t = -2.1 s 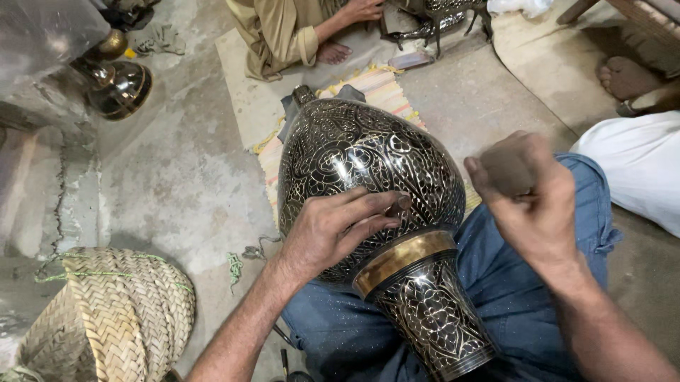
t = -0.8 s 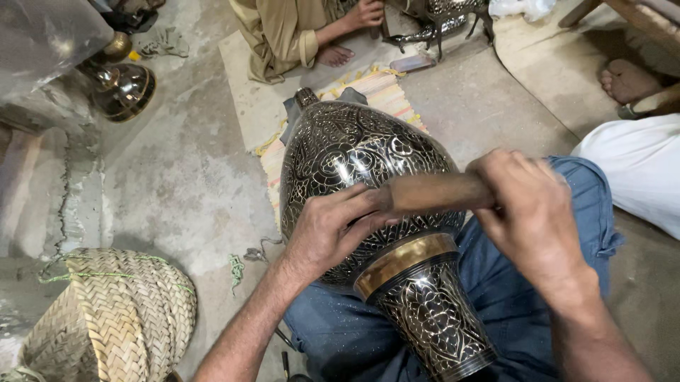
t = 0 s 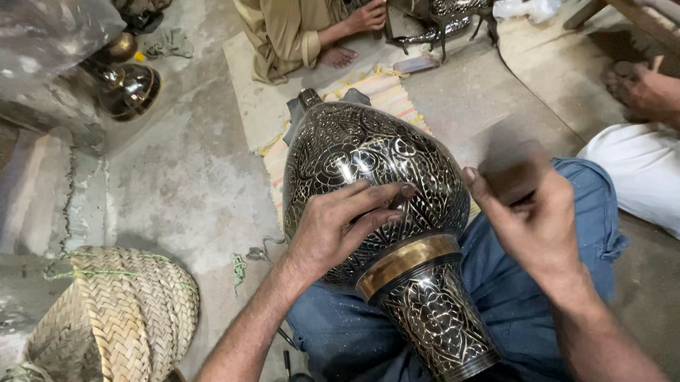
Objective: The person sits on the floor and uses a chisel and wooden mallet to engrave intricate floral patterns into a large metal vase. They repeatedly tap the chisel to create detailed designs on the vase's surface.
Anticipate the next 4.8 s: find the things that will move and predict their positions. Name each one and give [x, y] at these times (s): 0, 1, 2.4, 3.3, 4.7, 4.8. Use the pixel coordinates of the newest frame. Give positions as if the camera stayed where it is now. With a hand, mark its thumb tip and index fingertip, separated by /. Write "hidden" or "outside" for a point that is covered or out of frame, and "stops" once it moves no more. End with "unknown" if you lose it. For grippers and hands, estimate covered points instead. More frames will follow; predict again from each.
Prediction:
wooden mallet stick: [510, 168] [453, 177] [454, 165] [504, 134] [448, 177] [465, 160]
small metal chisel: [405, 194] hidden hidden [389, 184] [395, 187] [395, 187]
left hand: [391, 220]/[395, 187] [389, 215]/[387, 187] [388, 211]/[386, 190] [380, 209]/[383, 177] [384, 215]/[389, 191] [385, 214]/[390, 182]
right hand: [472, 183]/[485, 171] [472, 194]/[475, 164] [480, 168]/[480, 149] [464, 165]/[479, 153] [466, 187]/[469, 158] [449, 187]/[471, 167]

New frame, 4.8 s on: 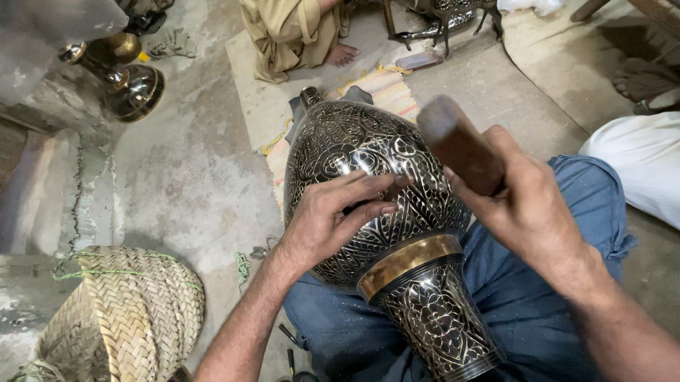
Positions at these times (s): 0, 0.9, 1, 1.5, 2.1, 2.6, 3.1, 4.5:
wooden mallet stick: [470, 157] [452, 155] [447, 134] [446, 147] [453, 143] [473, 127] [440, 154] [393, 64]
small metal chisel: [397, 185] [370, 170] [377, 182] [380, 180] [382, 177] [382, 175] [373, 165] [342, 168]
left hand: [387, 212]/[392, 179] [369, 199]/[369, 172] [383, 202]/[388, 170] [381, 202]/[381, 167] [382, 201]/[380, 171] [378, 201]/[378, 170] [377, 191]/[371, 161] [353, 186]/[340, 164]
right hand: [452, 185]/[475, 165] [472, 166]/[459, 134] [461, 139]/[467, 123] [465, 168]/[470, 140] [465, 150]/[475, 132] [455, 156]/[469, 129] [459, 174]/[448, 138] [396, 93]/[402, 60]

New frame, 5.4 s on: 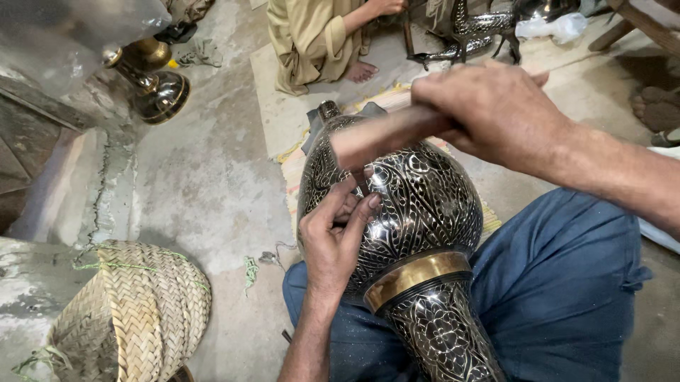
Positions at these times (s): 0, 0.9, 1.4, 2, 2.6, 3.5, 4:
wooden mallet stick: [416, 124] [413, 127] [412, 128] [415, 141] [415, 116] [416, 146] [420, 139]
right hand: [428, 133]/[426, 102] [430, 136]/[427, 105] [432, 144]/[429, 107] [435, 151]/[424, 120] [426, 130]/[425, 90] [436, 153]/[432, 122] [440, 142]/[440, 116]

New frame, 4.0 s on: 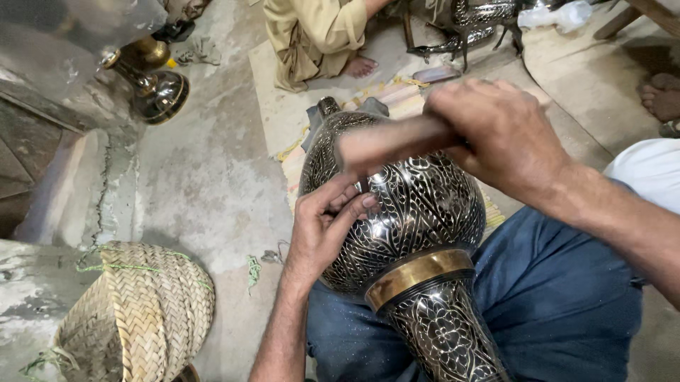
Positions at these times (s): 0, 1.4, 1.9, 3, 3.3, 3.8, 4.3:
wooden mallet stick: [421, 135] [420, 139] [392, 91] [408, 82] [407, 124] [420, 141] [407, 103]
small metal chisel: [363, 185] [351, 175] [350, 173] [351, 169] [354, 176] [359, 163] [343, 177]
left hand: [368, 199]/[362, 174] [360, 189]/[355, 161] [361, 189]/[354, 161] [358, 190]/[355, 161] [362, 188]/[356, 166] [370, 184]/[357, 162] [361, 188]/[341, 173]
right hand: [441, 137]/[441, 111] [436, 147]/[436, 126] [410, 121]/[405, 96] [416, 125]/[403, 74] [426, 135]/[414, 99] [431, 151]/[415, 122] [419, 104]/[409, 81]

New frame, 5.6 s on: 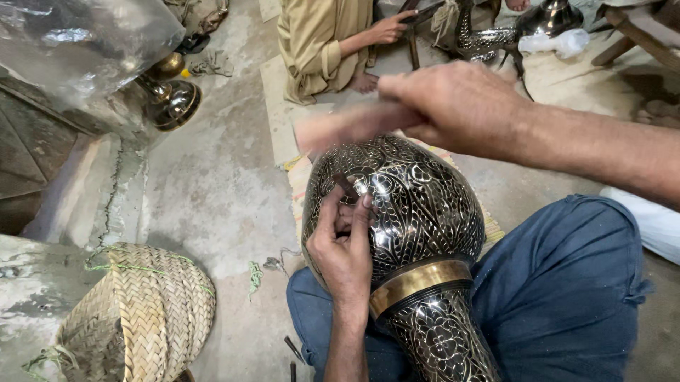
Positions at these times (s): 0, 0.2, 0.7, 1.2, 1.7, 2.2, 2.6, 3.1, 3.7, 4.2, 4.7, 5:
wooden mallet stick: [382, 117] [381, 113] [380, 123] [401, 133] [394, 127] [403, 132] [427, 138] [446, 146] [486, 114] [473, 127] [456, 161] [459, 155]
small metal chisel: [348, 189] [349, 189] [351, 189] [353, 193] [355, 192] [354, 191] [366, 181] [386, 178] [387, 175] [387, 175] [389, 181] [391, 180]
left hand: [364, 202]/[345, 187] [365, 202]/[346, 187] [366, 201]/[347, 186] [367, 203]/[350, 187] [370, 206]/[353, 184] [366, 201]/[351, 183] [374, 194]/[372, 172] [387, 196]/[387, 179] [389, 196]/[393, 173] stops
right hand: [398, 132]/[401, 105] [402, 137]/[398, 106] [412, 141]/[410, 112] [411, 135]/[404, 111] [406, 141]/[410, 112] [412, 134]/[414, 111] [443, 151]/[449, 125] [456, 161]/[458, 130] [462, 152]/[473, 115] [467, 165]/[468, 131] [472, 178]/[479, 148] [480, 162]/[485, 142]

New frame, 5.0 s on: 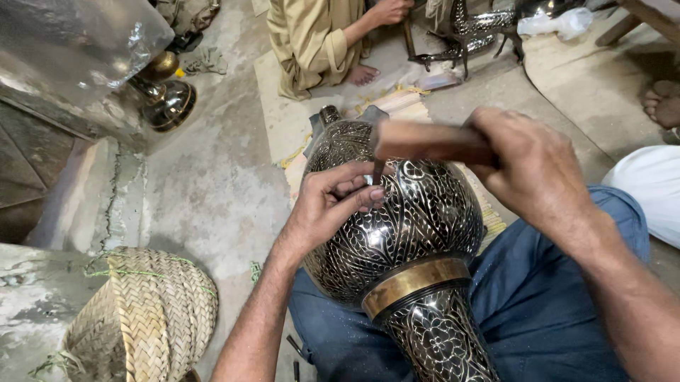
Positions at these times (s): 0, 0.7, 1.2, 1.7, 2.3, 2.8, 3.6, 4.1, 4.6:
wooden mallet stick: [448, 144] [447, 150] [457, 120] [444, 157] [449, 94] [440, 110] [431, 125] [439, 148] [442, 96]
small metal chisel: [378, 174] [374, 175] [374, 169] [363, 164] [367, 164] [370, 164] [368, 162] [363, 159] [364, 157]
left hand: [375, 191]/[383, 166] [376, 192]/[383, 166] [373, 190]/[380, 162] [365, 180]/[368, 161] [370, 184]/[375, 163] [371, 183]/[376, 161] [370, 184]/[378, 158] [366, 177]/[371, 155] [367, 177]/[375, 157]
right hand: [470, 151]/[474, 129] [461, 166]/[471, 145] [455, 163]/[462, 139] [465, 165]/[459, 146] [440, 138]/[443, 106] [449, 149]/[451, 126] [446, 149]/[453, 127] [450, 163]/[449, 138] [440, 128]/[446, 98]

